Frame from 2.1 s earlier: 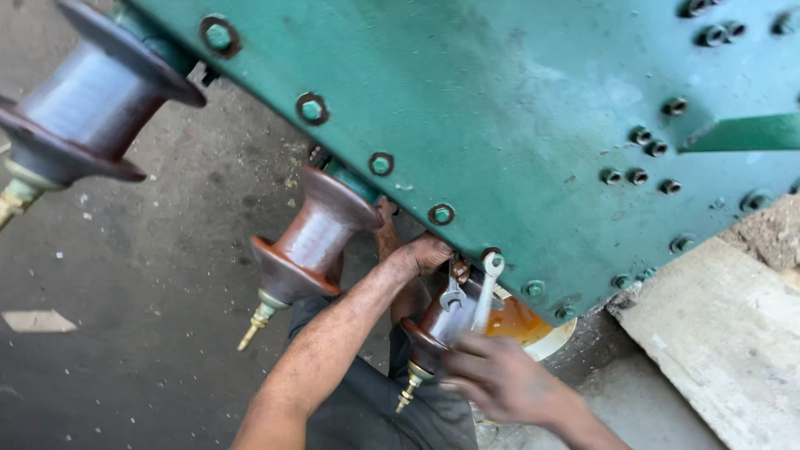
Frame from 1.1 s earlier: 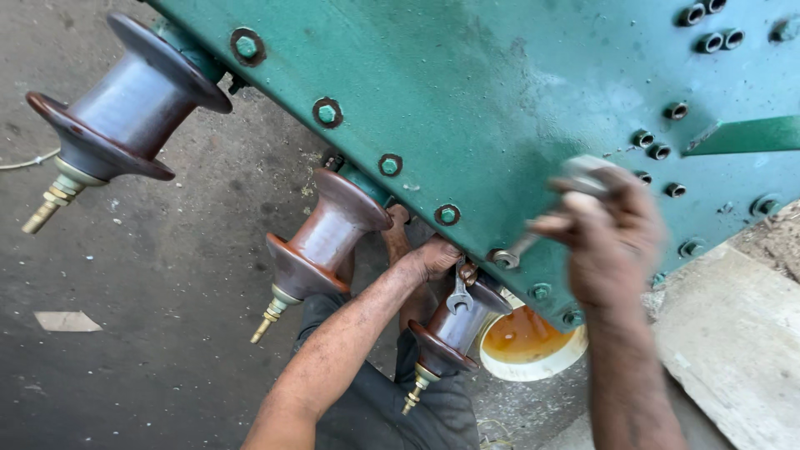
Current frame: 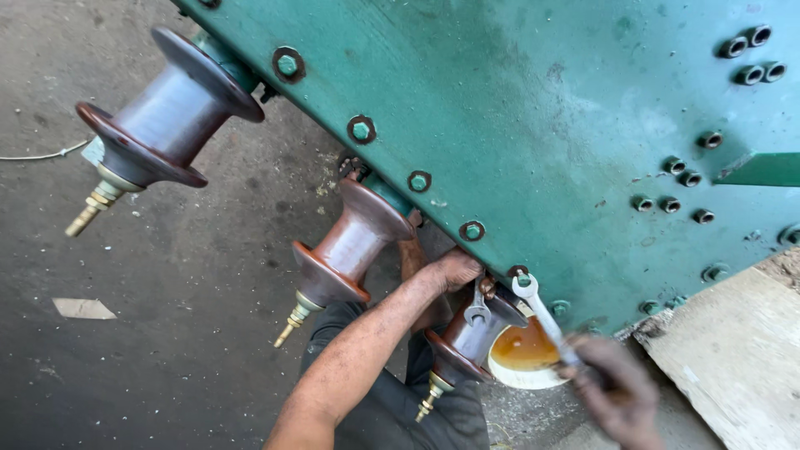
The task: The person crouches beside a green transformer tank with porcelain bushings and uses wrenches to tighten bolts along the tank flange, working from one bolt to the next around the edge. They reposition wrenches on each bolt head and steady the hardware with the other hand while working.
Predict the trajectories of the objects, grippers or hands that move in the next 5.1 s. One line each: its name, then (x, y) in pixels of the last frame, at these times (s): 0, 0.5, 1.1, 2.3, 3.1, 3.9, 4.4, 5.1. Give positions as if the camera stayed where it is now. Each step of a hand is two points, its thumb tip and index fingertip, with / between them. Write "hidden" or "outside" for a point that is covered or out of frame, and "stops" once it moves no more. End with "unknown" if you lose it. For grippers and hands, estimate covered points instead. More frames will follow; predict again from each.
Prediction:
large silver open-ended wrench: (554, 334) (571, 298) (569, 298) (550, 319) (559, 263) (542, 316) (449, 300) (487, 287)
second steel open-ended wrench: (478, 297) (469, 290) (464, 286) (467, 237) (438, 273) (442, 281) (437, 288) hidden
left hand: (504, 257)/(506, 265) (492, 260)/(490, 260) (488, 263)/(494, 258) (472, 265)/(487, 220) (445, 246)/(456, 245) (446, 248)/(447, 234) (440, 244)/(443, 229) (476, 241)/(461, 216)
right hand: (564, 369)/(562, 349) (607, 306)/(621, 287) (604, 306)/(620, 288) (588, 348)/(588, 336) (540, 283)/(529, 271) (512, 321)/(499, 317) (449, 333)/(450, 309) (496, 304)/(483, 298)

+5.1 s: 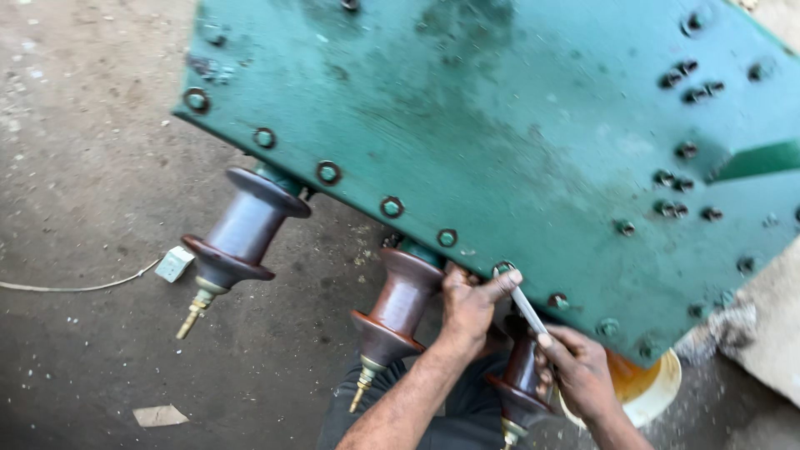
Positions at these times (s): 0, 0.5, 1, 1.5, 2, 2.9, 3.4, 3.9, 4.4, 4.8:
large silver open-ended wrench: (535, 321) (540, 326) (590, 307) (564, 216) (525, 323) (599, 216) (622, 239) (609, 229) stops
left hand: (511, 278)/(491, 258) (520, 278)/(504, 264) (529, 278)/(513, 263) (538, 277)/(516, 258) (523, 289)/(534, 261) (525, 288)/(523, 268) (518, 272)/(521, 267) (523, 268)/(524, 257) (526, 264)/(529, 247) (527, 262)/(535, 250)
right hand: (548, 337)/(533, 333) (549, 320)/(541, 350) (619, 322)/(619, 334) (564, 183)/(573, 165) (507, 404)/(510, 377) (607, 189)/(618, 174) (674, 205)/(668, 209) (657, 198)/(654, 200) (666, 204)/(662, 205) (662, 196)/(658, 200)

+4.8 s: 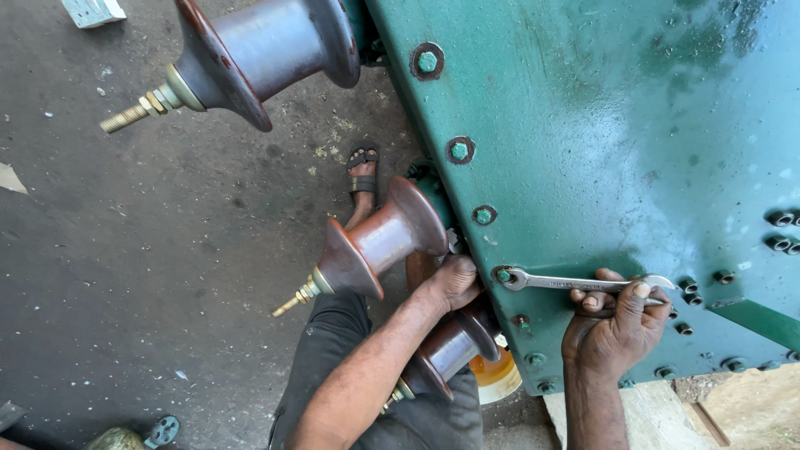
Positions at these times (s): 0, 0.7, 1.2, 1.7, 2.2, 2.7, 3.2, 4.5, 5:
large silver open-ended wrench: (588, 284) (586, 285) (586, 284) (582, 284) (582, 284) (578, 284) (564, 282) (515, 355) (484, 276)
second steel open-ended wrench: (472, 275) (465, 261) (463, 263) (459, 265) (458, 260) (452, 256) (436, 261) (471, 231) (378, 165)
left hand: (491, 260)/(503, 254) (486, 252)/(497, 245) (491, 260)/(505, 251) (486, 256)/(495, 251) (485, 262)/(498, 250) (477, 252)/(488, 243) (469, 256)/(477, 238) (485, 212)/(512, 175) (380, 167)/(385, 176)
right hand: (648, 285)/(640, 285) (645, 288)/(637, 289) (645, 286)/(635, 288) (643, 286)/(633, 287) (640, 286)/(629, 288) (637, 287)/(627, 289) (617, 286)/(614, 284) (551, 377)/(533, 376) (493, 319)/(486, 309)

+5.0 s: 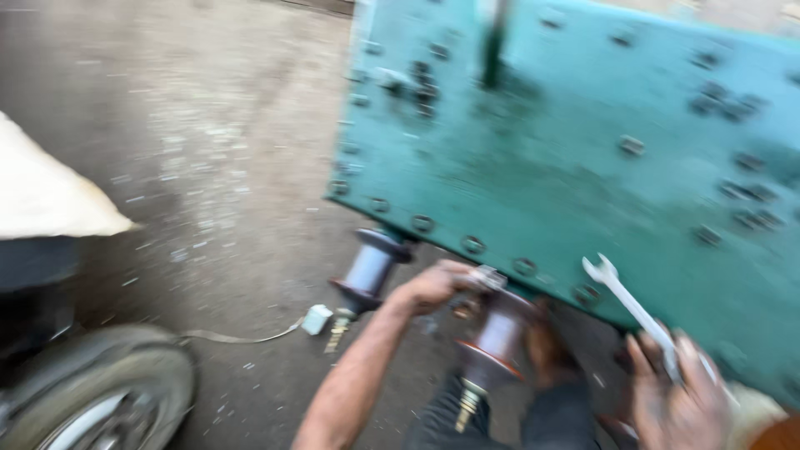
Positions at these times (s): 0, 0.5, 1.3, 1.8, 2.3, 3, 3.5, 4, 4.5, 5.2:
large silver open-ended wrench: (640, 312) (604, 339) (564, 376) (563, 333) (570, 313) (611, 346) (542, 238) (539, 280) (544, 302) (537, 293)
second steel open-ended wrench: (475, 288) (447, 297) (468, 304) (465, 301) (461, 298) (475, 318) (486, 319) (495, 304) (503, 291) (519, 291)
left hand: (476, 288)/(486, 291) (473, 281)/(483, 281) (494, 295)/(507, 291) (479, 291)/(496, 287) (476, 278)/(492, 288) (511, 296)/(527, 308) (516, 302)/(532, 296) (528, 290)/(539, 291) (517, 271)/(528, 278) (523, 267)/(536, 278)
right hand: (693, 348)/(675, 342) (637, 368)/(628, 360) (577, 404)/(581, 395) (585, 348)/(622, 346) (617, 313)/(630, 320) (732, 369)/(706, 359) (524, 201)/(515, 191) (515, 251)/(520, 238) (599, 274)/(613, 263) (526, 250)/(528, 231)

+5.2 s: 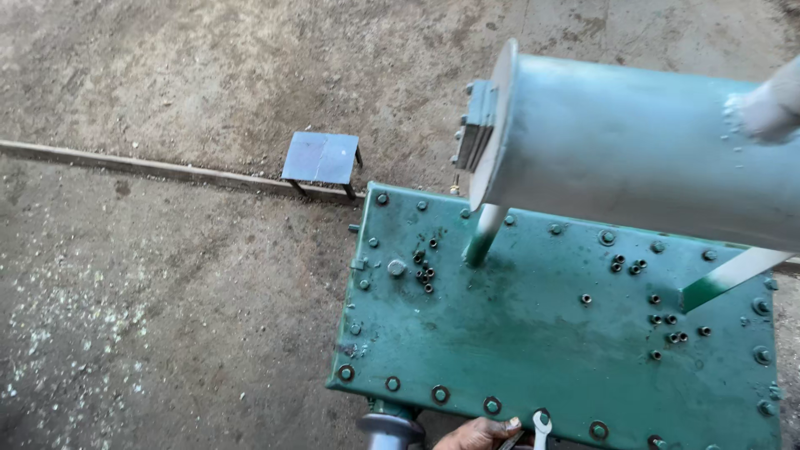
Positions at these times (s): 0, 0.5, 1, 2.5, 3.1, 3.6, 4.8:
large silver open-ended wrench: (540, 440) (509, 372) outside outside outside outside outside
second steel open-ended wrench: (510, 441) outside outside outside outside outside outside
left hand: (506, 413)/(519, 422) (503, 419)/(518, 428) (509, 429)/(526, 442) (528, 439)/(544, 445) (525, 442)/(542, 442) (527, 448)/(541, 446) outside
right hand: (515, 396)/(508, 376) (515, 384)/(510, 370) outside (554, 444)/(547, 427) (551, 443)/(560, 421) (552, 434)/(563, 432) (556, 437)/(554, 424)

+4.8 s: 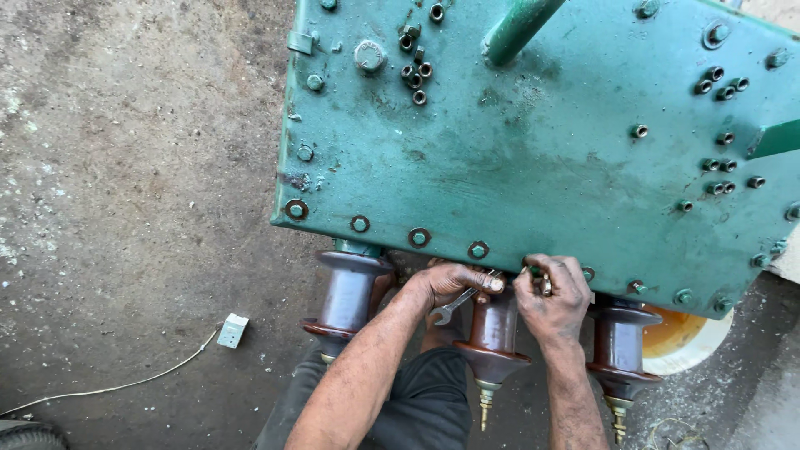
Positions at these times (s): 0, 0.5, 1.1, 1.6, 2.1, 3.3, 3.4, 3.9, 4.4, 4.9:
large silver open-ended wrench: (546, 286) (565, 283) (563, 271) (555, 325) (594, 224) (505, 300) (527, 268) (564, 257) (527, 291) (531, 283)
second steel open-ended wrench: (462, 297) (465, 301) (441, 317) (443, 359) (424, 316) (458, 289) (462, 289) (449, 299) (445, 303) (442, 303)
left hand: (500, 285)/(504, 279) (505, 279)/(502, 279) (486, 280)/(485, 273) (476, 323)/(481, 283) (438, 281)/(449, 276) (459, 268)/(465, 259) (458, 268)/(464, 258) (463, 265)/(469, 261) (479, 271)/(473, 264) (480, 272)/(473, 263)
right hand: (530, 271)/(532, 260) (536, 260)/(539, 261) (525, 261)/(552, 271) (603, 261)/(573, 268) (576, 221)/(569, 210) (507, 312)/(494, 295) (523, 282)/(513, 271) (560, 268)/(551, 246) (537, 308)/(534, 294) (551, 283)/(556, 276)

